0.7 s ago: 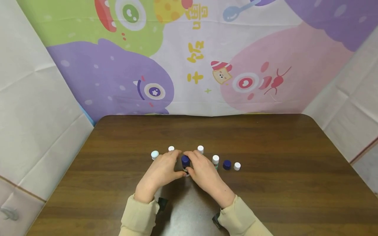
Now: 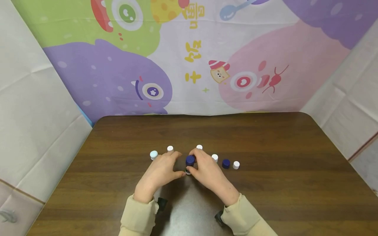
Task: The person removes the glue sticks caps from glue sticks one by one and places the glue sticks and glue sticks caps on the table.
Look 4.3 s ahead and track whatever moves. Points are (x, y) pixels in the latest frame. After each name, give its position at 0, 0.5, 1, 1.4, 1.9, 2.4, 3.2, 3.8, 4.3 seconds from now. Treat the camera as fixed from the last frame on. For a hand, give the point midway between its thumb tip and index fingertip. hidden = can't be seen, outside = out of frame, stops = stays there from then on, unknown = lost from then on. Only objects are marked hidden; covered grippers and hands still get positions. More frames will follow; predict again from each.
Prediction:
dark blue glue stick: (188, 170) (186, 162) (183, 160) stops
dark blue cap: (190, 161) (196, 157) stops
right hand: (187, 160) (192, 156) (189, 157) (189, 153) (188, 156) (188, 156) (192, 156) (193, 155) (195, 154)

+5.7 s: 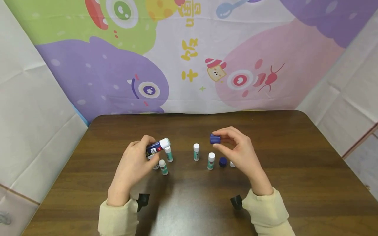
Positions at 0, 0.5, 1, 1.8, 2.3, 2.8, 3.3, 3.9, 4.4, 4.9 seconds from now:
dark blue glue stick: (157, 147) (149, 143) (144, 144) (138, 152) (137, 158) (140, 164) (141, 168) stops
dark blue cap: (215, 139) (215, 139) (218, 139) (221, 147) (223, 148) (224, 148) (224, 151) (225, 153) stops
left hand: (155, 147) (149, 143) (145, 144) (137, 153) (135, 158) (139, 162) (140, 166) stops
right hand: (210, 139) (210, 138) (213, 138) (215, 144) (217, 145) (219, 146) (219, 147) (221, 150) stops

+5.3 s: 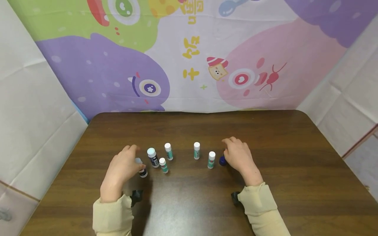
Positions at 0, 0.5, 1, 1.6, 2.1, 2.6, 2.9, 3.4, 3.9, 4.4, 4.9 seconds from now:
white cap: (168, 147) (168, 147) (168, 147) (168, 147) (167, 148) (171, 152) (176, 153) (184, 152) (187, 151) (188, 151) (197, 144)
left hand: (142, 155) (146, 144) (150, 143) (160, 149) (162, 151) (164, 150) (166, 150) (173, 151) (176, 152) (177, 152) (172, 150)
right hand: (221, 144) (219, 138) (201, 139) (174, 146) (166, 146) (170, 150) (173, 151) (178, 152) (181, 150) (182, 150) (188, 144)

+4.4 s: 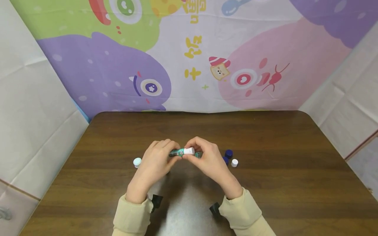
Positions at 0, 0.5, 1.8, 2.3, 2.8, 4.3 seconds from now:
green and white glue stick: (177, 153) (174, 151) (174, 152) (177, 153) (180, 159) (177, 166)
white cap: (189, 151) (198, 145) (215, 137) (220, 138) (231, 137) (241, 155)
left hand: (178, 152) (173, 150) (174, 150) (176, 152) (177, 156) (174, 162)
right hand: (183, 150) (190, 144) (206, 137) (212, 138) (223, 136) (236, 152)

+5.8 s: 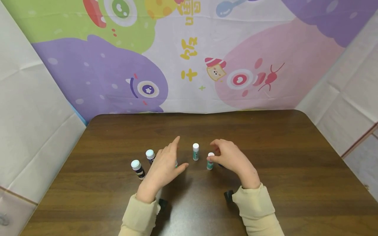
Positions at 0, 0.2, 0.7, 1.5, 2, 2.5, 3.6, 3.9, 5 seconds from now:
green and white glue stick: (210, 165) (210, 165) (210, 165) (199, 162) (196, 162) (195, 162) (197, 163) (195, 161) (191, 165)
left hand: (182, 149) (184, 150) (190, 155) (194, 158) (193, 161) (194, 161) (196, 163) (193, 161) (189, 164)
right hand: (206, 150) (205, 153) (205, 157) (202, 155) (199, 156) (198, 157) (199, 158) (199, 157) (207, 159)

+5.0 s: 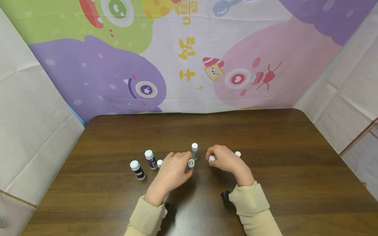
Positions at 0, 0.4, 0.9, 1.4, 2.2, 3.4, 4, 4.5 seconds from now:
green and white glue stick: (190, 165) (190, 167) (190, 171) stops
white cap: (212, 159) (211, 163) (209, 164) (209, 166) hidden (209, 168) hidden hidden
left hand: (188, 163) (188, 166) (187, 168) (185, 168) (190, 158) (190, 154) stops
right hand: (206, 159) (206, 161) (206, 163) (205, 163) (194, 148) (193, 149) (192, 151) (192, 152)

